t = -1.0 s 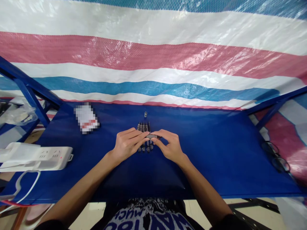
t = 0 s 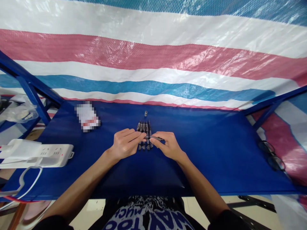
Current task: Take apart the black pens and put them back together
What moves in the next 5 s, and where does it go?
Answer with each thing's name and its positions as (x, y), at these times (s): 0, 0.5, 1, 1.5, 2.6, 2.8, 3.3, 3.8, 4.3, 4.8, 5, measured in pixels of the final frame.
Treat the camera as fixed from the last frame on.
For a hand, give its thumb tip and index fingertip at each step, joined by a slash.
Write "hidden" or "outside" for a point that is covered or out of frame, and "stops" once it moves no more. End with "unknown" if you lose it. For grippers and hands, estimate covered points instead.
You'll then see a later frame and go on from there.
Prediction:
black pen: (149, 138) (148, 135) (147, 137) (134, 120) (132, 139) (131, 143) stops
black pen: (138, 128) (138, 128) (138, 128) (138, 128) (150, 130) (147, 130) (139, 124) (143, 126) (145, 128) (145, 131) (145, 131)
gray pen cap: (146, 114) (146, 114) (146, 114) (146, 114) (146, 114) (146, 114) (146, 114) (156, 117) (157, 127) (152, 131) (151, 131)
left hand: (145, 138)/(147, 136) (144, 135)/(145, 133) (145, 136)/(145, 135) (134, 124)/(134, 123) (143, 133)/(143, 132) (143, 133)/(142, 129) (136, 126)/(138, 122) (138, 128)/(143, 123) (140, 130)/(144, 127) (141, 133)/(145, 130) (142, 133)/(145, 130)
right hand: (150, 139)/(151, 143) (150, 136)/(147, 132) (151, 138)/(148, 136) (154, 130)/(155, 131) (158, 128)/(157, 128) (156, 129)/(155, 129) (150, 117)/(150, 112) (158, 119)/(154, 117) (161, 126)/(159, 126) (158, 129)/(150, 128) (156, 129)/(148, 129)

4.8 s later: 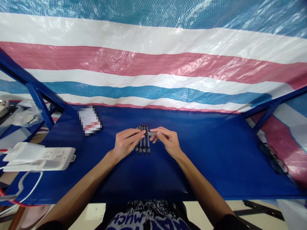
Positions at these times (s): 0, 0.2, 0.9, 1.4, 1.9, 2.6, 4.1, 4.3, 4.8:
black pen: (146, 134) (146, 133) (146, 133) (146, 137) (146, 137) (146, 136) (147, 134) (147, 136) (131, 127)
gray pen cap: (153, 134) (151, 133) (157, 133) (158, 138) (157, 138) (158, 137) (158, 133) (156, 135) (133, 123)
left hand: (142, 136)/(145, 133) (142, 136)/(146, 133) (142, 135)/(143, 131) (141, 137)/(143, 134) (141, 138)/(143, 136) (142, 137)/(143, 136) (145, 136)/(146, 133) (146, 138)/(146, 135) (133, 128)/(133, 124)
right hand: (158, 132)/(151, 131) (156, 132)/(149, 132) (157, 134)/(157, 135) (157, 138)/(157, 140) (158, 138)/(156, 140) (157, 138)/(156, 139) (157, 134)/(156, 132) (154, 134)/(153, 135) (153, 134)/(151, 129)

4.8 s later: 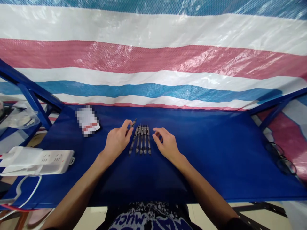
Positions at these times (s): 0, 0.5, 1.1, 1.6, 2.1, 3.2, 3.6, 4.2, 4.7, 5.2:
black pen: (133, 141) (135, 140) (141, 139) (146, 138) stops
black pen: (130, 128) (132, 140) (138, 139) (143, 138) stops
black pen: (139, 139) (139, 139) (148, 136) stops
black pen: (142, 139) (142, 139) (150, 136) (151, 135) (151, 135) (152, 136) (153, 135) (148, 133) (148, 137) (148, 138)
black pen: (145, 139) (145, 139) (152, 136) stops
black pen: (149, 139) (149, 139) (155, 137) stops
gray pen cap: (133, 123) (134, 130) (139, 129) (144, 128) stops
gray pen cap: (142, 131) (142, 131) (150, 128) (151, 127) (151, 127) (153, 127) (154, 127) (154, 133) hidden hidden
left hand: (133, 129)/(133, 125) (141, 157)/(139, 132) (156, 155)/(153, 134) (145, 131)/(145, 128) (130, 132)/(139, 123) (150, 153)/(157, 137) (150, 149)/(156, 137) (144, 136)/(146, 131) (141, 137)/(146, 134) (145, 141)/(145, 138)
right hand: (154, 135)/(152, 130) (151, 139)/(147, 132) (159, 133)/(154, 129) (158, 134)/(155, 129) (159, 132)/(155, 128) (152, 126)/(151, 122) (154, 121)/(154, 118) (155, 132)/(155, 132) (151, 134)/(153, 143) (151, 137)/(155, 146)

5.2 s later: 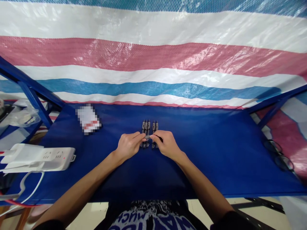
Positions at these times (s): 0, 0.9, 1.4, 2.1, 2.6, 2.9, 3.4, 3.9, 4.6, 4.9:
left hand: (145, 138)/(146, 136) (143, 137)/(145, 132) (141, 138)/(143, 135) (144, 138)/(142, 146) (141, 136)/(143, 134) (139, 138)/(142, 136) (140, 138)/(142, 136) (137, 138)/(143, 136) (144, 139)/(144, 137) (144, 139)/(142, 144)
right hand: (151, 134)/(155, 144) (150, 134)/(151, 141) (151, 136)/(152, 143) (150, 139)/(149, 140) (150, 136)/(148, 138) (149, 139)/(149, 142) (153, 141)/(151, 138) (151, 133)/(150, 146) (153, 141)/(150, 139) (153, 142)/(150, 139)

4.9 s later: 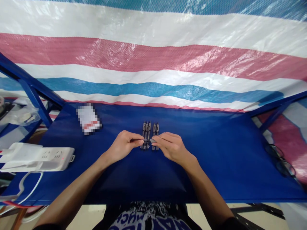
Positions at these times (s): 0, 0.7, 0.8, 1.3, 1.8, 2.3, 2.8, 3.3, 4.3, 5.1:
black pen: (147, 141) (146, 139) (147, 139) (146, 140) (135, 126) (135, 129) (136, 128) (137, 129) stops
gray pen cap: (153, 141) (154, 139) (154, 138) (155, 140) (174, 130) (155, 115) (152, 115) (152, 116) (149, 112) (149, 114)
left hand: (144, 140)/(143, 146) (140, 139)/(142, 137) (142, 140)/(143, 138) (143, 140)/(139, 148) (134, 129)/(134, 128) (135, 130)/(132, 134) (136, 130)/(133, 134) stops
right hand: (154, 144)/(151, 141) (152, 139)/(151, 142) (153, 140)/(151, 139) (160, 140)/(155, 140) (170, 132)/(171, 127) (155, 116)/(154, 117) (150, 116)/(152, 115) (153, 117)/(154, 117) (148, 114)/(146, 111) (147, 116)/(147, 116)

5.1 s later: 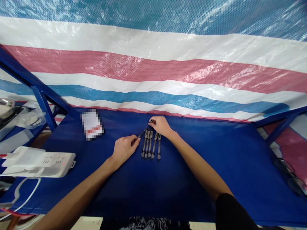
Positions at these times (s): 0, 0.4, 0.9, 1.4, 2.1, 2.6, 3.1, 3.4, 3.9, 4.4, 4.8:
black pen: (140, 136) (140, 136) (139, 144) (144, 145) stops
black pen: (159, 145) (159, 145) (159, 145) (165, 145) (154, 141) (153, 146) stops
left hand: (139, 138)/(137, 142) (139, 138)/(137, 142) (141, 141)/(135, 148) (145, 138)/(140, 144) (144, 141)/(148, 140) (148, 146)/(149, 143) stops
right hand: (149, 123)/(149, 123) (153, 123)/(152, 119) (161, 138)/(161, 129) (162, 139)/(160, 129) (160, 140)/(159, 140) (154, 143)/(156, 153) (153, 149)/(152, 149) (153, 147)/(151, 149) (153, 147)/(152, 147) (153, 148)/(153, 147) (152, 149)/(153, 146)

